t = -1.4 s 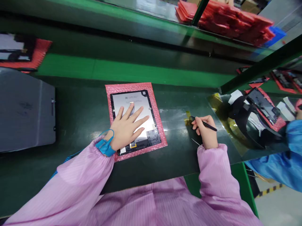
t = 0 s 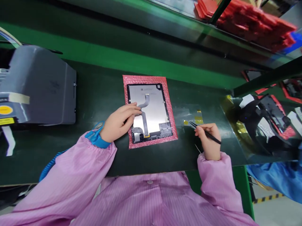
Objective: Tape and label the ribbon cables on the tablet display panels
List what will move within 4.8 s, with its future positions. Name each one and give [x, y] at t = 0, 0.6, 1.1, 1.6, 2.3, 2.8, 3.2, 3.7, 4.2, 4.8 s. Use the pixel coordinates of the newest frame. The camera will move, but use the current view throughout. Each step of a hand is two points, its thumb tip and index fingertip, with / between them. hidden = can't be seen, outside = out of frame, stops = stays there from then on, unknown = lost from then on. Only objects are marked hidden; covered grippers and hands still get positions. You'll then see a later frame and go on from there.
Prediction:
black tweezers: [206, 133] [205, 134] [179, 131] [181, 138] [177, 139] [169, 139] [168, 140] [170, 141] [194, 147] [185, 133]
small yellow tape piece: [186, 123] [190, 121] [170, 129] [152, 133] [151, 137] [146, 137] [146, 137] [148, 137] stops
white tape strip: [9, 141] [9, 141] [9, 141] [9, 141] [9, 141] [9, 141] [9, 141] [9, 141] [9, 141] [114, 132]
left hand: [133, 116]/[141, 114] [134, 115]/[142, 115] [149, 126]/[155, 120] [150, 131]/[150, 133] [138, 125]/[142, 116] [135, 144]/[143, 140] [136, 145]/[144, 141] [145, 146]/[149, 138] [147, 150]/[154, 138] [125, 149]/[129, 138]
right hand: [198, 126]/[201, 128] [197, 126]/[198, 131] [185, 125]/[181, 133] [168, 138]/[173, 134] [167, 133]/[171, 140] [157, 134]/[162, 141] [156, 135]/[162, 140] [158, 136]/[163, 141] [185, 138]/[188, 143] [163, 132]/[170, 129]

